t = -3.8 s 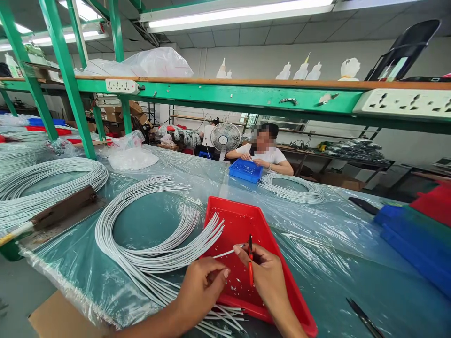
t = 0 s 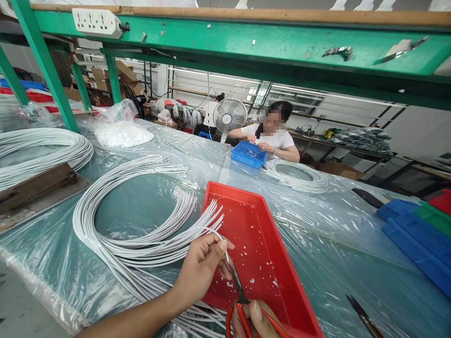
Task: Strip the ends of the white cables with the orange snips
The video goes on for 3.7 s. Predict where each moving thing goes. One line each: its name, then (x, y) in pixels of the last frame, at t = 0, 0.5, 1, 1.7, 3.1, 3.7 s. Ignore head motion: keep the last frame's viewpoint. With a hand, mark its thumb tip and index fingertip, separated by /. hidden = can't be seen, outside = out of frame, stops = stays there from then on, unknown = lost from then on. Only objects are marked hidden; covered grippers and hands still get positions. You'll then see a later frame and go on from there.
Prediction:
orange-handled snips: hidden hidden (273, 297) (256, 289) (266, 278) (264, 287)
single white cable: (216, 234) (216, 234) (218, 238) (220, 242) (216, 241) (221, 246)
left hand: (229, 239)/(235, 248) (228, 241)/(234, 250) (232, 243)/(236, 255) (231, 246)/(235, 266) (231, 244)/(234, 258) (231, 250)/(239, 246)

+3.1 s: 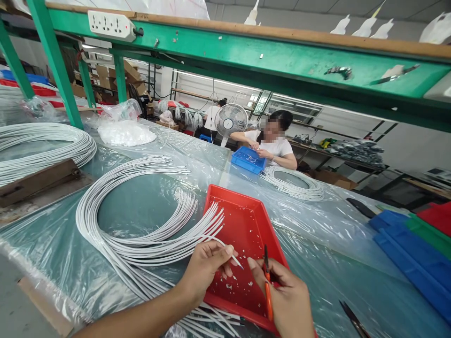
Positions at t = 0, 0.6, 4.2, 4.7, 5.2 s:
left hand: (235, 245)/(237, 259) (234, 251)/(241, 248) (231, 241)/(227, 255) (231, 240)/(228, 254) (233, 245)/(231, 259)
right hand: (248, 266)/(254, 272) (257, 274)/(253, 270) unknown

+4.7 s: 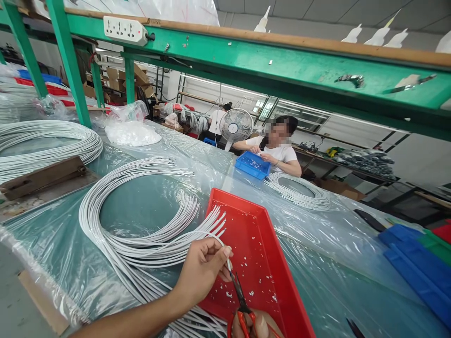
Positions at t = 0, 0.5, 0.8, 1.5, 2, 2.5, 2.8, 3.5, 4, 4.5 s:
orange-handled snips: hidden hidden (251, 297) (260, 279) (264, 281) (283, 298) (287, 296) (285, 306) (279, 298) (277, 293)
single white cable: (218, 239) (219, 243) (221, 246) (222, 247) (229, 248) (235, 255) (236, 263) (253, 281) (249, 275) (248, 278)
left hand: (234, 245)/(230, 260) (236, 250)/(233, 265) (235, 251)/(233, 268) (236, 252)/(242, 269) (237, 251)/(246, 257) (239, 253)/(249, 256) (255, 280)/(270, 308) (249, 284)/(259, 285) (246, 281)/(254, 281) (244, 283)/(254, 283)

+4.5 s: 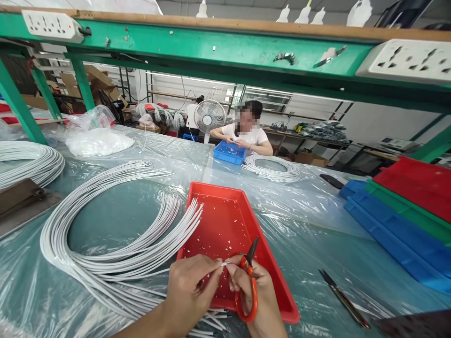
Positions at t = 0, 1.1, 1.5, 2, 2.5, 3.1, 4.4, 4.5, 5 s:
orange-handled snips: (247, 271) (243, 286) (245, 281) (243, 289) (241, 288) (246, 285) (248, 280) (245, 281) (236, 238)
single white cable: (221, 265) (221, 264) (222, 263) (221, 264) (223, 266) (221, 263) (221, 265) (218, 263) (199, 238)
left hand: (218, 271)/(226, 268) (216, 269)/(224, 267) (216, 269)/(224, 265) (215, 270)/(224, 265) (216, 272)/(225, 268) (216, 269)/(225, 264) (215, 274)/(223, 271) (216, 273)/(223, 271) (207, 247)/(214, 261)
right hand: (226, 264)/(226, 264) (229, 265)/(229, 275) (230, 266)/(229, 270) (228, 268)/(224, 274) (232, 270)/(235, 286) (229, 269)/(230, 273) (223, 273)/(225, 269) (221, 273)/(223, 268) (218, 228)/(219, 231)

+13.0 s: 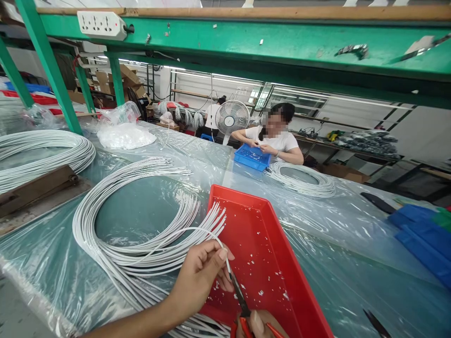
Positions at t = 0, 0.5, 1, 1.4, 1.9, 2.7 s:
orange-handled snips: hidden hidden (272, 304) (269, 307) (259, 307) (263, 309)
single white cable: (214, 236) (215, 237) (220, 259) (220, 268) (221, 273) (222, 272)
left hand: (229, 247)/(232, 262) (230, 246)/(234, 260) (236, 265)/(242, 271) (236, 274)/(245, 279) stops

